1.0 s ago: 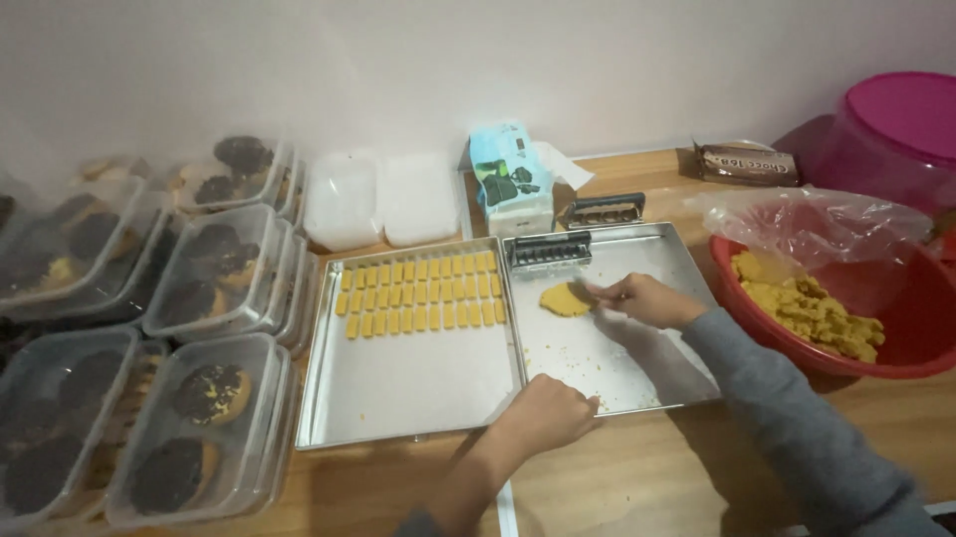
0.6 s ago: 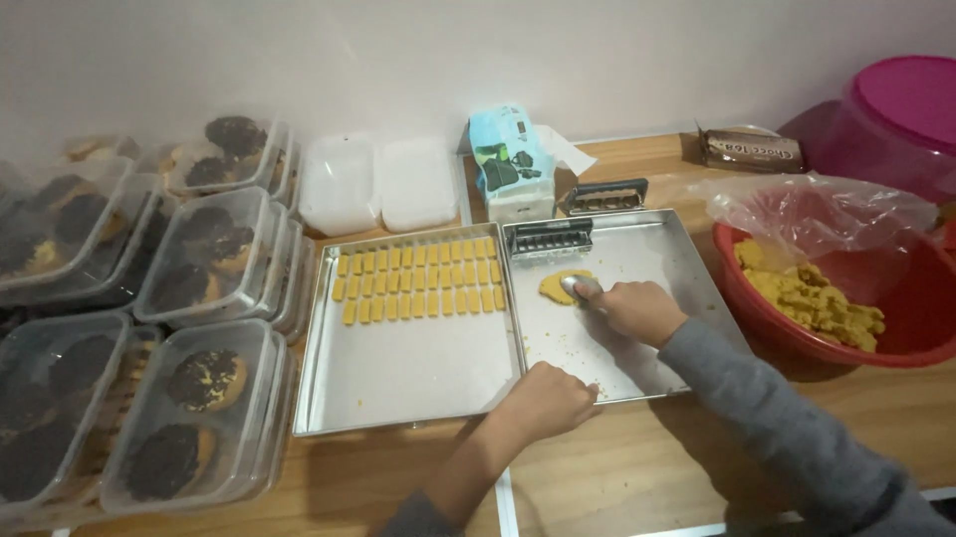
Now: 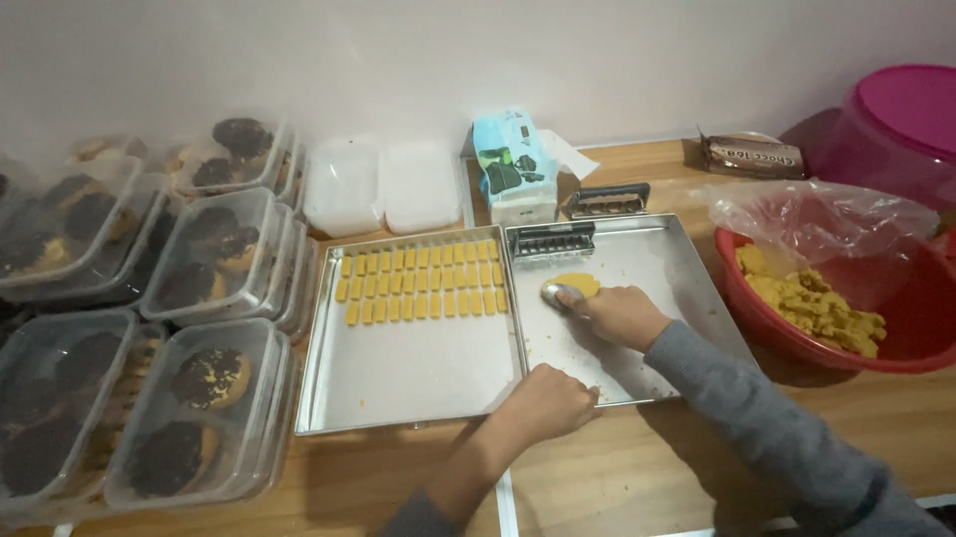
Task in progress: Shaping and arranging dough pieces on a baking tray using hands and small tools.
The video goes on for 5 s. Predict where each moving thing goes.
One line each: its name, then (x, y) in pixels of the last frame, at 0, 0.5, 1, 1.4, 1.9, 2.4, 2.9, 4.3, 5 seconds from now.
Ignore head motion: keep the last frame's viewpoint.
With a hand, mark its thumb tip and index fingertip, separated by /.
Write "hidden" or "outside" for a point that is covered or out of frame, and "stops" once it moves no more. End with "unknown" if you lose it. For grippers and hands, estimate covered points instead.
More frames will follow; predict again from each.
metal spoon: (560, 297) (557, 296) (562, 291) (580, 284) (591, 271) (588, 280) (579, 282) (585, 296) (648, 270)
right hand: (574, 315)/(555, 291) (583, 313)/(552, 292) (588, 307)/(557, 284) (608, 301)/(576, 284) (603, 284)/(584, 272) (602, 296)/(583, 274) (605, 297)/(576, 282) (614, 315)/(595, 311) (663, 278)/(645, 277)

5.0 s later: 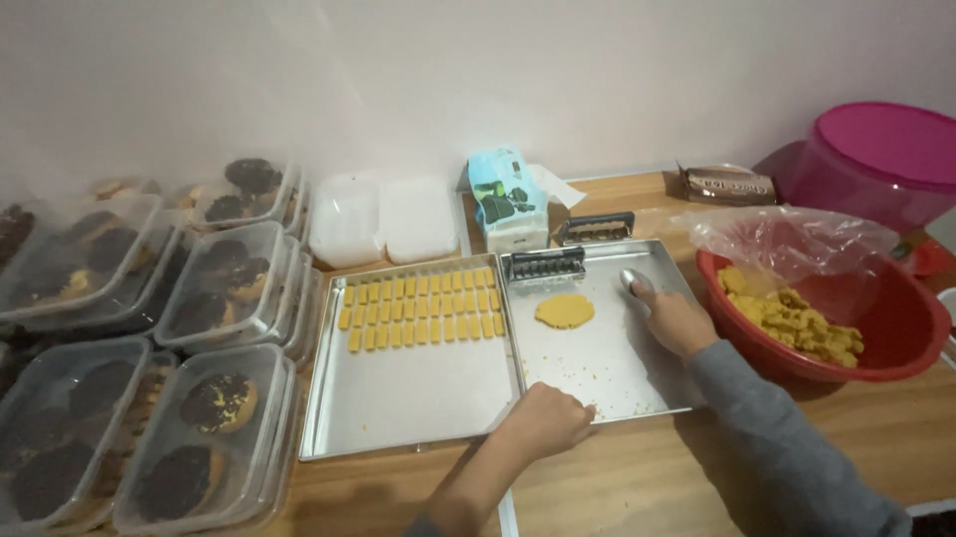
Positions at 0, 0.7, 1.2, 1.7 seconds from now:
black-handled multi-slot dough cutter: (545, 265) (545, 265) (535, 263) (572, 282)
right hand: (649, 293)/(633, 294) (640, 302)/(630, 287) (549, 275)/(531, 244) (598, 277)/(578, 265)

